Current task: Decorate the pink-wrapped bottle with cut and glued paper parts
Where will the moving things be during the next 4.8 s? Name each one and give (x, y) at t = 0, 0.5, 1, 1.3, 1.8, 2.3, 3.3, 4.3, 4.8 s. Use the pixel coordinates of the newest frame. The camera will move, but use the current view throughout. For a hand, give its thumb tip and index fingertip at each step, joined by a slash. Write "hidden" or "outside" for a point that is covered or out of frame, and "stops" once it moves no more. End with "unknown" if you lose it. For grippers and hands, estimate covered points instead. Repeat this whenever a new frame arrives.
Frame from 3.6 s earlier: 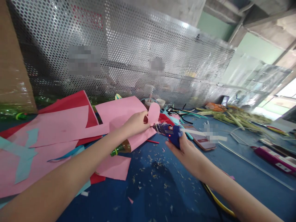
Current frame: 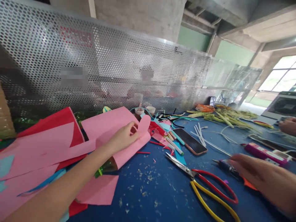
blue hot glue gun: (237, 172) (237, 172) (237, 172) (237, 172) (237, 172) (237, 172) hidden (253, 176) (220, 169)
thin red paper strip: (143, 153) (143, 153) (143, 155) (150, 144) (148, 141) stops
left hand: (138, 133)/(138, 130) (140, 130)/(138, 133) (138, 133)/(138, 132) (144, 141)/(142, 140) (144, 138)/(143, 129) (146, 142)/(145, 134) (146, 140)/(144, 133) (146, 139)/(145, 132) (143, 141)/(141, 130)
right hand: (217, 164)/(210, 160) (152, 141)/(143, 135) (151, 153)/(148, 156) (159, 144)/(157, 145) (155, 141)/(152, 142) (159, 138)/(155, 138) (193, 141)/(189, 139) (243, 175)/(256, 186) unknown

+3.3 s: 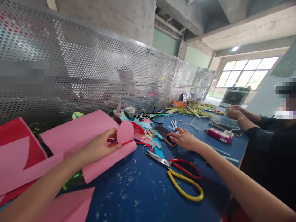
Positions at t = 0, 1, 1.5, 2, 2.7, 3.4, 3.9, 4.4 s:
blue hot glue gun: hidden (212, 156) (187, 158) (133, 161) (126, 160) stops
right hand: (170, 136)/(167, 135) (207, 157)/(216, 163) unknown

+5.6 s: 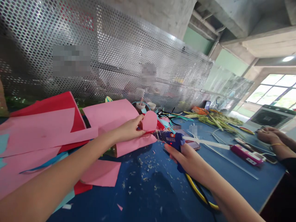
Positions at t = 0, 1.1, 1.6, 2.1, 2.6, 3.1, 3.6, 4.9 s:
blue hot glue gun: (173, 140) (201, 143) (251, 167) (233, 167) stops
right hand: (164, 145)/(172, 159) (197, 145)/(192, 152) (238, 168)/(239, 173) unknown

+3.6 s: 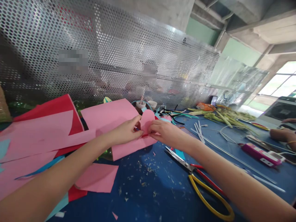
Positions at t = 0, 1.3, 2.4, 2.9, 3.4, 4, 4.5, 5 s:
pink-wrapped bottle with rounded paper fin: (133, 146) (132, 144) (133, 144) (133, 144) (135, 146) (138, 150) (137, 129) (143, 123)
thin red paper strip: (145, 136) (148, 134) (149, 134) (149, 134) (151, 139) hidden hidden hidden
left hand: (144, 132)/(144, 126) (147, 134)/(148, 123) (146, 135)/(147, 124) (146, 135)/(147, 124) (143, 132)/(148, 123) (134, 166)/(143, 132) (143, 136)/(133, 113) (153, 123)/(140, 113)
right hand: (150, 135)/(148, 137) (154, 133)/(153, 133) (152, 132)/(156, 132) (152, 134)/(155, 133) (157, 136)/(156, 128) (175, 140)/(172, 136) (179, 133)/(180, 138) (153, 159)/(154, 142)

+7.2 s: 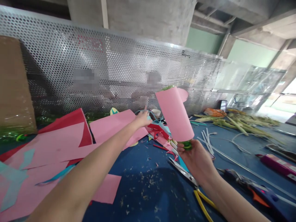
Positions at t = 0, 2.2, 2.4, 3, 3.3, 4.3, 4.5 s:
pink-wrapped bottle with rounded paper fin: (175, 115) (150, 158) (143, 168) (141, 154) (141, 154) (146, 153) (144, 151)
thin red paper strip: hidden hidden hidden (145, 158) (151, 173) (144, 172) (134, 166)
large pink paper sheet: (116, 127) hidden (107, 139) (105, 138) stops
right hand: (186, 140)/(187, 138) (173, 142)/(169, 143) (167, 149)/(166, 151) (161, 159)/(160, 143) (154, 174)/(152, 175) (148, 171)/(144, 173) (140, 165)/(138, 166)

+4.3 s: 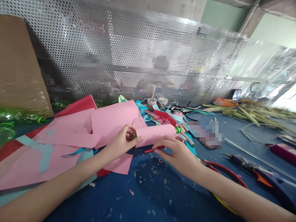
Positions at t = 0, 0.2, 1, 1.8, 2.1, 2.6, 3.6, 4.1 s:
pink-wrapped bottle with rounded paper fin: (154, 135) (152, 133) (151, 129) (151, 133) stops
thin red paper strip: (153, 150) (144, 145) (145, 138) (146, 146) (146, 146) (146, 145) (145, 143) (145, 152)
right hand: (156, 150)/(153, 151) (149, 144)/(147, 145) (146, 139)/(145, 139) (138, 167)/(142, 165) (135, 181)/(140, 178) (144, 154)/(144, 155) (151, 144)/(149, 145) (152, 151)/(152, 153)

